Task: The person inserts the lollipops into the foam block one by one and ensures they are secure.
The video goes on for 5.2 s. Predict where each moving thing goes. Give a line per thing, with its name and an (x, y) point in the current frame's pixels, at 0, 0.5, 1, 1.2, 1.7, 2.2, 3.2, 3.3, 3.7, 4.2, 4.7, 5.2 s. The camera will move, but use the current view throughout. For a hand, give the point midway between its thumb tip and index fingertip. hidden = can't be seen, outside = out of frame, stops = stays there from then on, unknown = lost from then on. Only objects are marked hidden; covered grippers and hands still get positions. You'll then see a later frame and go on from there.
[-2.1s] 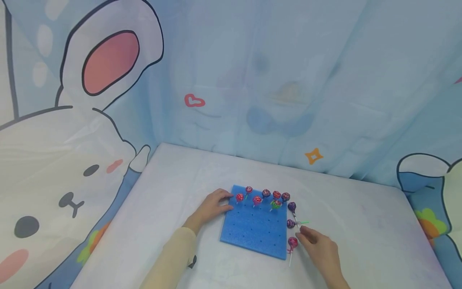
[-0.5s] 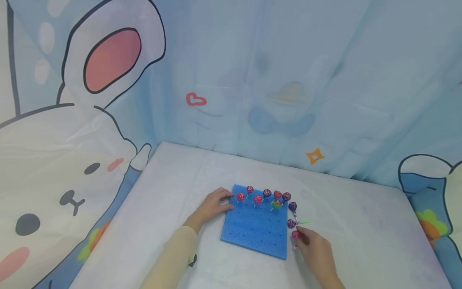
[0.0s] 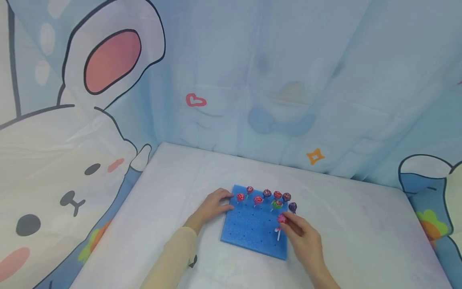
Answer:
pink lollipop: (282, 219) (263, 214) (256, 210) (252, 206) (247, 204) stops
right hand: (293, 215) (274, 210) (267, 207) (264, 204) (258, 202) (258, 201) (256, 202) (255, 202) (255, 203) (258, 202) (263, 208) (280, 216)

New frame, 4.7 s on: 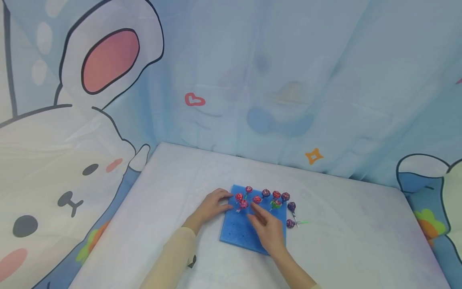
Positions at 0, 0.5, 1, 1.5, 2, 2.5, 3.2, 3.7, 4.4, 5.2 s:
purple lollipop with green stick: (290, 223) (290, 223) (290, 223) (290, 223) (290, 223) (289, 223) (289, 222) (290, 214) (280, 213) (275, 212)
right hand: (262, 208) (279, 216) (298, 220) (306, 221) (302, 221) (299, 220) (302, 218) (302, 211) (291, 209) (285, 209)

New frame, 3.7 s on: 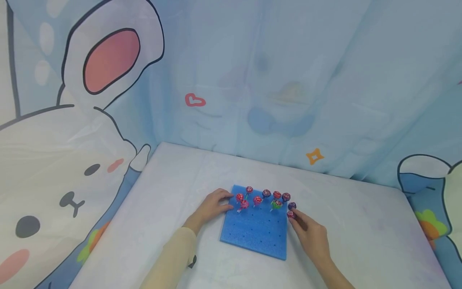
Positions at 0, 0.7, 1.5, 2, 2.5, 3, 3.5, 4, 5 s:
purple lollipop with green stick: (290, 214) (281, 213) (275, 212) stops
right hand: (302, 212) (292, 210) (286, 209) (284, 211) (284, 210) (285, 210) (288, 210) (301, 209) (307, 198)

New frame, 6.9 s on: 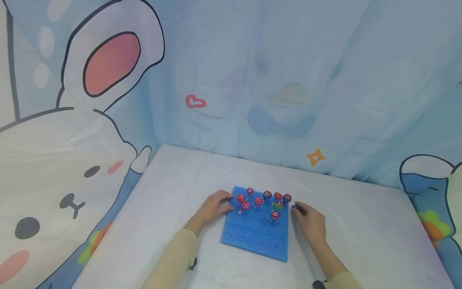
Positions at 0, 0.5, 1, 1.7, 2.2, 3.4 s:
purple lollipop with white stick: (294, 208) (294, 211) (289, 218) (279, 225) (276, 226) (274, 227)
right hand: (306, 203) (307, 207) (301, 214) (291, 222) (287, 224) (286, 224)

